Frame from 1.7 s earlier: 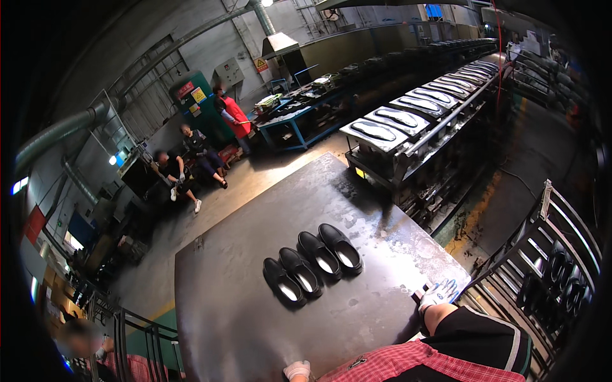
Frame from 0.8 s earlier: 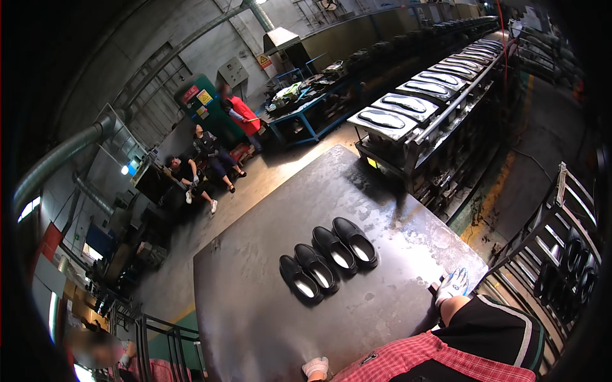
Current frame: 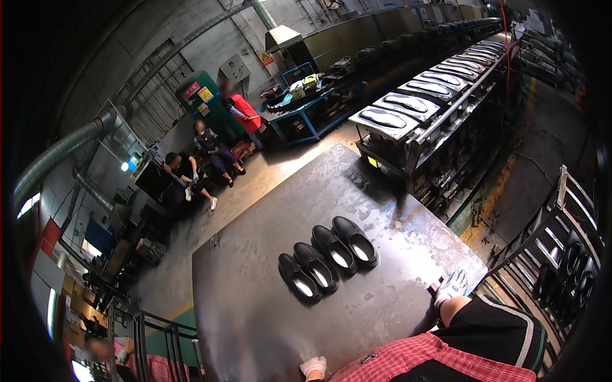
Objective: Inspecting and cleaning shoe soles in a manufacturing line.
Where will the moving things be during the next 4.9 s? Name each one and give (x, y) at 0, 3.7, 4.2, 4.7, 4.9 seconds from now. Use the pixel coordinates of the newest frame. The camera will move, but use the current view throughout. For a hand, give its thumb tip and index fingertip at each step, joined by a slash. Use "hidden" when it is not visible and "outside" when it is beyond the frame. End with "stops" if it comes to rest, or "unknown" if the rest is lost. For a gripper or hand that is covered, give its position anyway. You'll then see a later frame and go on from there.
left hand: (321, 358)/(318, 361) (271, 365)/(259, 339) (291, 338)/(270, 319) (275, 345)/(251, 335) (283, 346)/(273, 345)

